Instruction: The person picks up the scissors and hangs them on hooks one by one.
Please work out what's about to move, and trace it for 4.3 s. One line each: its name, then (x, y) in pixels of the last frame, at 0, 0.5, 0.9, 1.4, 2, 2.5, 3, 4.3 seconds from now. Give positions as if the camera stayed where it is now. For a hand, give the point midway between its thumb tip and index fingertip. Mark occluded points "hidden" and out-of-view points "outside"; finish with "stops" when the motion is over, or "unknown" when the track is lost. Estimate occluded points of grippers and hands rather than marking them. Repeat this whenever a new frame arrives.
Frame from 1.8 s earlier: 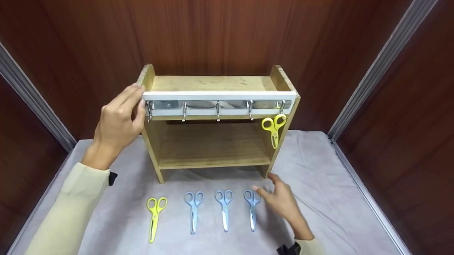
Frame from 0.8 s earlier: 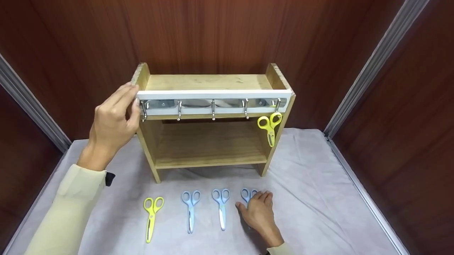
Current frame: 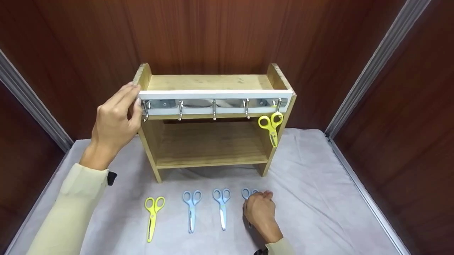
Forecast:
light blue scissors: (248, 199) (248, 198) (249, 195) (248, 184) (245, 170) (240, 159) (243, 141) (242, 131)
right hand: (259, 194) (257, 198) (257, 196) (247, 183) (241, 169) (239, 158) (239, 140) (239, 130)

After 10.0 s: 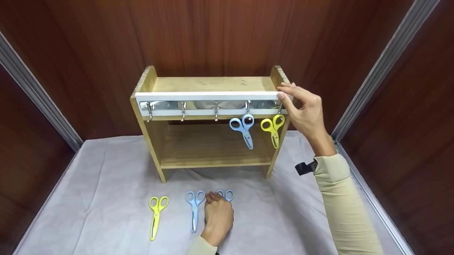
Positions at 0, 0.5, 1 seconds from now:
light blue scissors: (227, 200) (225, 194) (223, 190)

